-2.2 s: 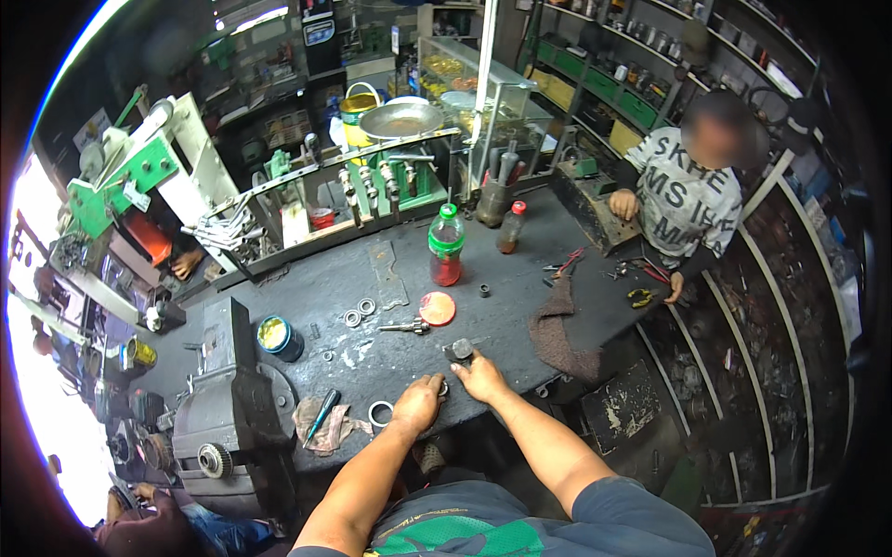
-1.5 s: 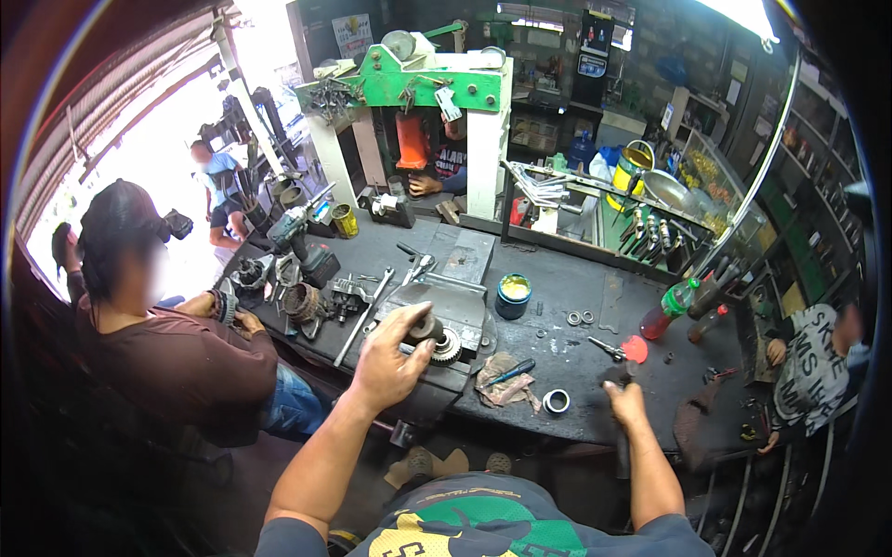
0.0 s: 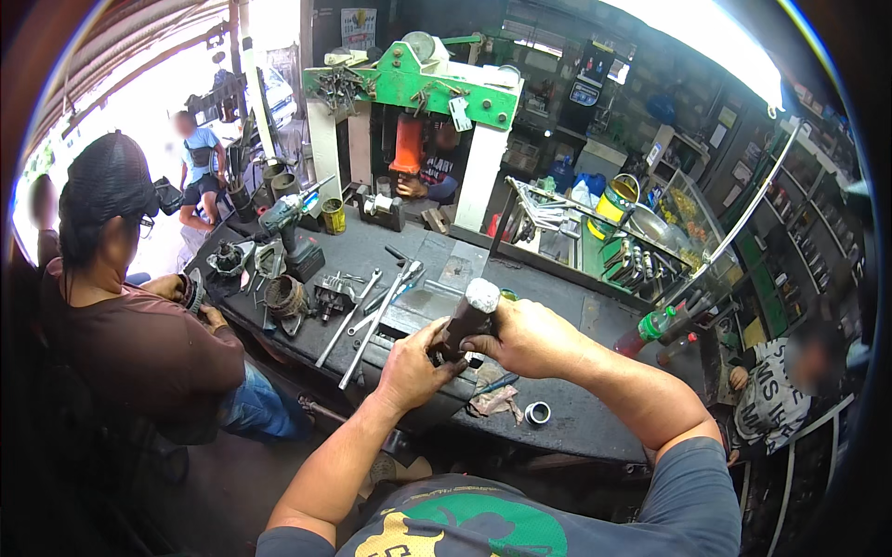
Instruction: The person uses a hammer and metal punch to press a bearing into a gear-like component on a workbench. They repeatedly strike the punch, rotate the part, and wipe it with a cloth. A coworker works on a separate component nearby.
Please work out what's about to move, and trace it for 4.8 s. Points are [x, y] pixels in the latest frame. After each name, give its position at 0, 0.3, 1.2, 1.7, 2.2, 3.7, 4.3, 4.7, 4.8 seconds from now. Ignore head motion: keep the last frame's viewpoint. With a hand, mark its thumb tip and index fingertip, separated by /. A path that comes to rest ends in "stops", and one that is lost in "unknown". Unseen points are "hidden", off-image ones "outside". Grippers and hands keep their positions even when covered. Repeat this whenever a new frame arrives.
short steel sledge hammer: [471, 315] [485, 287] [577, 391] [592, 408] stops
cylindrical metal driver sleeve: [443, 350] [451, 347] [401, 329] [369, 336] [466, 434] [398, 375] [394, 370] [388, 370] [405, 370]
dirty beige rag: [493, 397] [493, 397] [493, 397] [493, 397] [485, 390] [440, 349] [443, 349] [453, 359] [461, 381]
blue-handled pliers: [498, 383] [498, 383] [498, 383] [490, 386] [561, 351] stops
left hand: [465, 365]/[451, 319] [462, 367]/[443, 314] [423, 341]/[400, 303] [409, 352]/[381, 309] [491, 446]/[485, 422] [400, 363]/[396, 344] [399, 362]/[395, 345] [398, 361]/[393, 342] [406, 364]/[396, 345]
right hand: [467, 349]/[481, 317] [482, 322]/[489, 294] [575, 405]/[584, 379] [510, 391]/[502, 376] [505, 387]/[494, 368] [454, 372]/[449, 342] [453, 353]/[443, 337] [460, 364]/[467, 355] [466, 374]/[467, 369]

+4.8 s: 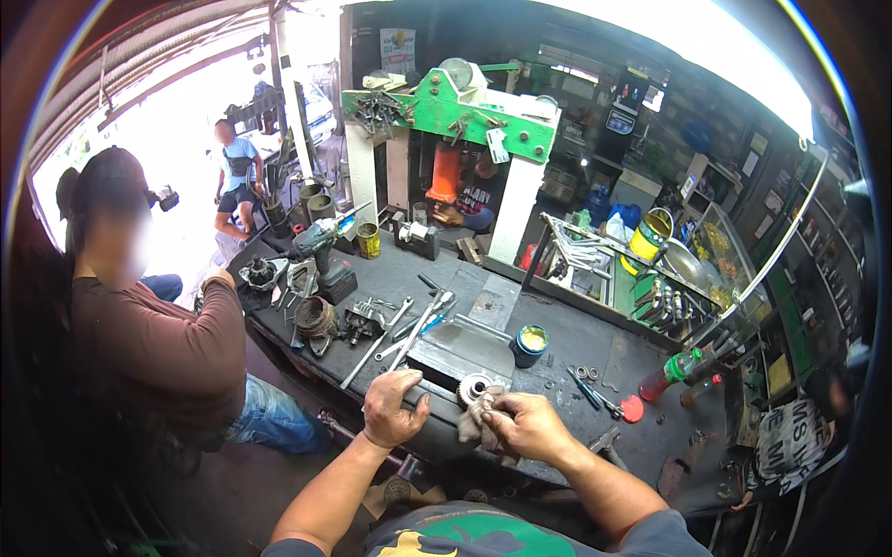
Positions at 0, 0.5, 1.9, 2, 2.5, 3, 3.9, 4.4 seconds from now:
cylindrical metal driver sleeve: [428, 400] [514, 406] stops
dirty beige rag: [481, 419] [458, 388] [474, 376] [487, 385] [457, 404] [516, 377] [483, 406] [485, 414]
left hand: [429, 397]/[420, 379] [465, 396]/[460, 375] [472, 417]/[437, 358] [473, 417]/[440, 357] [465, 404]/[448, 358] [459, 388]/[446, 348] [456, 151]/[447, 138] [458, 163]/[453, 159]
right hand: [487, 411]/[488, 406] [530, 448]/[539, 407] [494, 394]/[480, 375] [503, 406]/[492, 386] [461, 431]/[465, 422] [517, 407]/[519, 377] [464, 410]/[473, 395] [463, 414]/[479, 395]

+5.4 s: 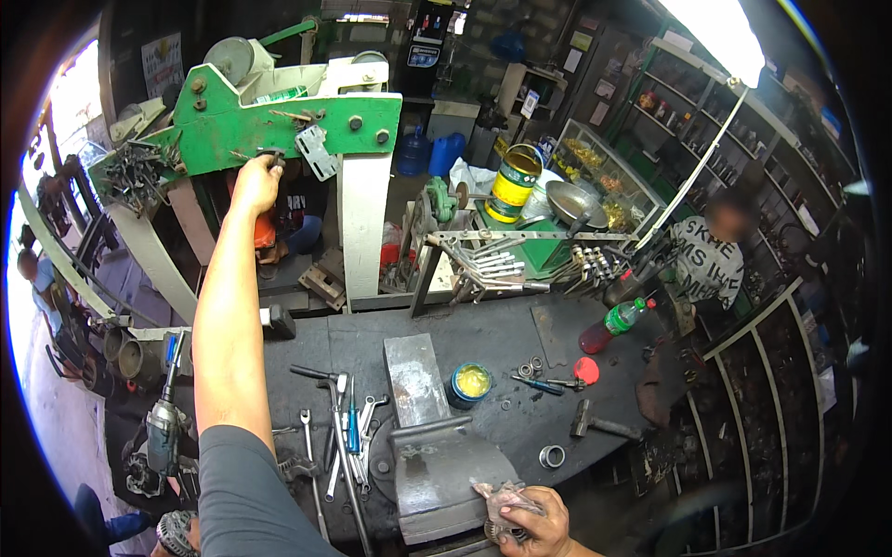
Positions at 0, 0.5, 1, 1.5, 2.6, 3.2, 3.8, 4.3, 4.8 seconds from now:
short steel sledge hammer: [595, 422] [595, 422] [595, 422] [595, 422] [578, 417] [619, 445] [632, 502] [675, 552] [660, 553]
dirty beige rag: [506, 507] [505, 507] [508, 509] [503, 498] [537, 382] stops
small dark metal punch: [272, 157] [276, 154] [275, 160] [256, 218] [464, 549] [470, 533] [486, 523] [474, 517] [492, 518]
left hand: [278, 169]/[277, 165] [284, 169]/[285, 164] [283, 175]/[288, 172] [271, 218]/[274, 209] [474, 548]/[460, 540] [483, 535]/[474, 527] [497, 529]/[484, 523] [496, 519]/[475, 519] [495, 531]/[487, 526]
right hand: [500, 533]/[508, 510] [498, 533]/[507, 510] [498, 535]/[506, 513] [492, 521]/[499, 501] [577, 425]/[579, 405] [601, 458]/[593, 440] [608, 505]/[601, 483] [622, 542]/[618, 534] [609, 548]/[596, 534]

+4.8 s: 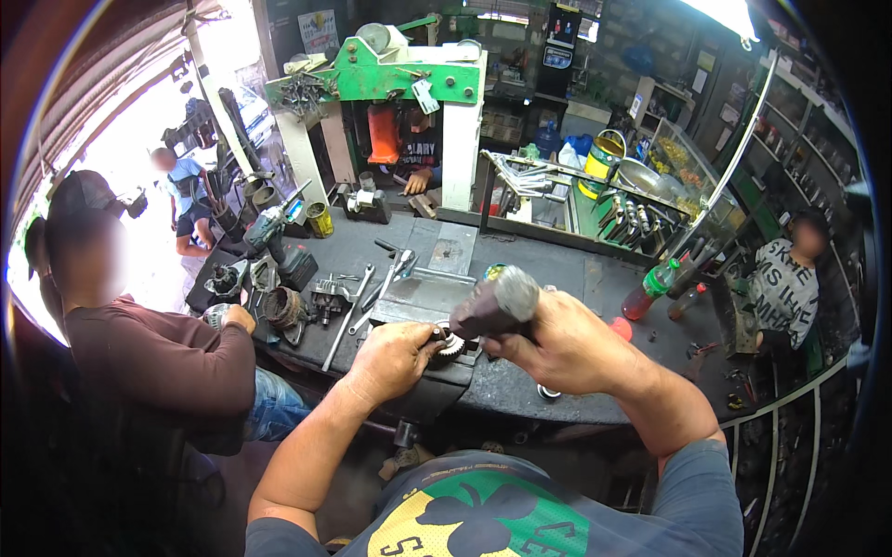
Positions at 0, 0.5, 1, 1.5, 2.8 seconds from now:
short steel sledge hammer: [496, 306] [454, 294] [460, 244] [463, 268] [559, 357]
left hand: [437, 347]/[434, 340] [447, 348]/[440, 342] [440, 352]/[438, 343] [441, 352]/[440, 342] [441, 329]/[442, 321]
right hand: [487, 344]/[482, 319] [446, 332]/[469, 300] [439, 302]/[445, 276] [461, 311]/[463, 275] [549, 375]/[552, 361]

